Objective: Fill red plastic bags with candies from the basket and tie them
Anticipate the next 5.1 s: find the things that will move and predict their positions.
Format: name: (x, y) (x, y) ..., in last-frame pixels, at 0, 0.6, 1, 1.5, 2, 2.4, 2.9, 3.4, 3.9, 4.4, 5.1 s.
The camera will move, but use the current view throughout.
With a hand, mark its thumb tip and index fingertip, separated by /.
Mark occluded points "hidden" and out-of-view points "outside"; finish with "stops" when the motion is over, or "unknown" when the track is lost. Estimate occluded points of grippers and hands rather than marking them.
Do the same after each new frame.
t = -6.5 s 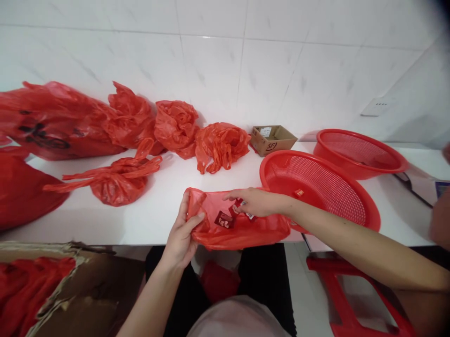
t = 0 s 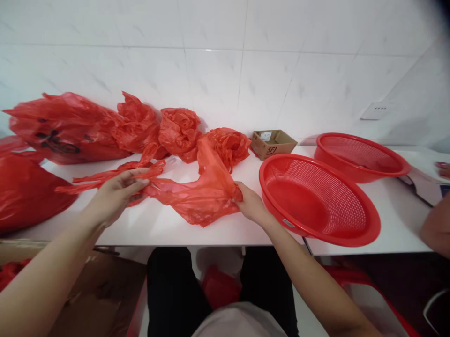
red plastic bag: (202, 195) (199, 213) (196, 213) (189, 212) (203, 208) (210, 222) (206, 208) (217, 222) (216, 226) (206, 211) (215, 206)
left hand: (154, 181)/(151, 171) (172, 183)/(168, 157) (156, 191)/(148, 193) (138, 185)/(134, 191) (187, 178)/(186, 151) (229, 169)/(230, 179) (223, 185)/(222, 189) (206, 191)/(220, 183) (211, 196)/(218, 193) (184, 204)/(189, 199) (201, 194)/(200, 203)
right hand: (232, 202)/(229, 186) (215, 163)/(216, 153) (189, 173)/(197, 164) (205, 166)/(206, 164) (231, 157)/(237, 154) (205, 167)/(198, 157) (227, 181)/(225, 173) (219, 187)/(212, 182) (237, 191)/(233, 194) (227, 198)/(226, 193) (227, 196)/(230, 195)

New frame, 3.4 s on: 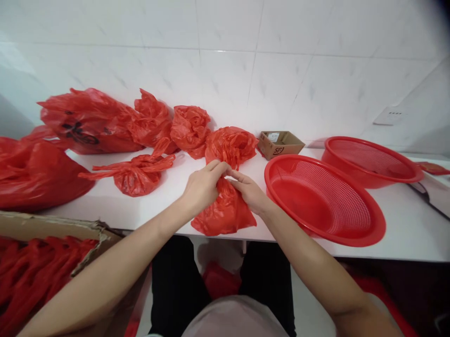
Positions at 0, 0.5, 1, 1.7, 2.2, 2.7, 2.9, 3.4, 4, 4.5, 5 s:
red plastic bag: (224, 212) (224, 214) (212, 202) (220, 197) (222, 202) (224, 199) (223, 198) (223, 198) (222, 200) (215, 194) (223, 198)
left hand: (214, 183)/(228, 176) (219, 187)/(225, 185) (192, 194)/(197, 191) (207, 188)/(206, 197) (211, 198)/(204, 203) (212, 190)/(207, 194) (210, 188)/(209, 189) (205, 188)/(207, 190) (202, 187)/(204, 194) (187, 182)/(192, 191) (223, 187)/(224, 183)
right hand: (226, 180)/(220, 174) (243, 185)/(239, 187) (233, 192)/(232, 188) (232, 191)/(235, 191) (240, 201)/(234, 202) (236, 186)/(237, 191) (235, 185)/(235, 189) (240, 188)/(239, 189) (227, 181)/(228, 185) (238, 179)/(239, 188) (237, 178)/(240, 188)

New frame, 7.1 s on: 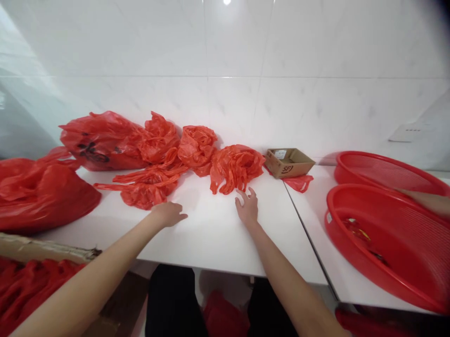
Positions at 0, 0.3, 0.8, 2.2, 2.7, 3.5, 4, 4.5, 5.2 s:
red plastic bag: hidden hidden (237, 213) (269, 255) (259, 219) (232, 256) (244, 253) (242, 249) (249, 234)
left hand: (188, 215)/(180, 213) (213, 216)/(212, 203) (228, 215)/(228, 204) (266, 265)/(264, 261) (241, 242)/(234, 235) (213, 233)/(207, 234) (228, 247)/(225, 248) (208, 232)/(211, 221) (206, 244)/(222, 232)
right hand: (238, 200)/(238, 192) (248, 171)/(248, 163) (256, 204)/(248, 195) (299, 224)/(319, 191) (250, 240)/(248, 242) (239, 301)/(232, 298) (237, 250)/(231, 244) (261, 255)/(247, 244) unknown

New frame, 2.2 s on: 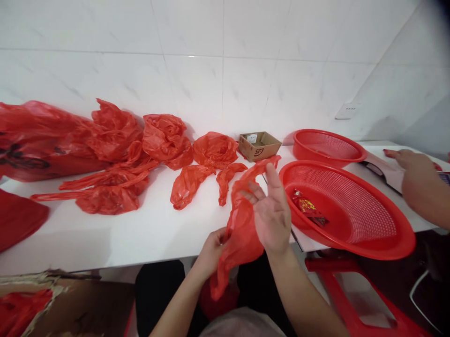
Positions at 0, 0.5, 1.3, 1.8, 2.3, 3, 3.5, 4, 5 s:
red plastic bag: (240, 229) (232, 201) (211, 239) (222, 234) (220, 232) (227, 217) (251, 264) (236, 259) (238, 232)
red candy packet with yellow characters: (307, 206) (307, 206) (307, 206) (307, 206) (307, 206) (307, 206) (307, 206) (319, 187) (239, 224)
left hand: (241, 239)/(240, 237) (217, 225)/(211, 220) (188, 223)/(183, 225) (204, 232)/(202, 234) (185, 223)/(188, 212) (186, 235)/(201, 221) (204, 245)/(209, 222) (203, 226)/(194, 202) (211, 233)/(198, 204)
right hand: (260, 197)/(275, 164) (225, 221)/(224, 223) (223, 276)/(216, 276) (216, 233)/(211, 229) (238, 232)/(226, 226) unknown

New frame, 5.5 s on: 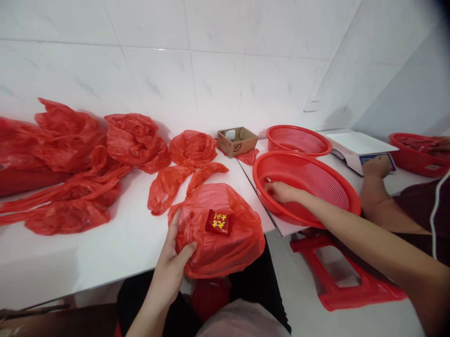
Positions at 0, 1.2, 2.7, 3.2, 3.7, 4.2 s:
red plastic bag: (218, 232) (206, 236) (203, 229) (206, 228) (205, 230) (201, 228)
small red and gold candy: hidden (262, 180) hidden (258, 170) (192, 241) (195, 238)
left hand: (193, 236)/(178, 210) (176, 242)/(162, 213) (180, 237)/(166, 214) (182, 236)/(167, 213) (178, 240)/(162, 216) (175, 242)/(159, 218)

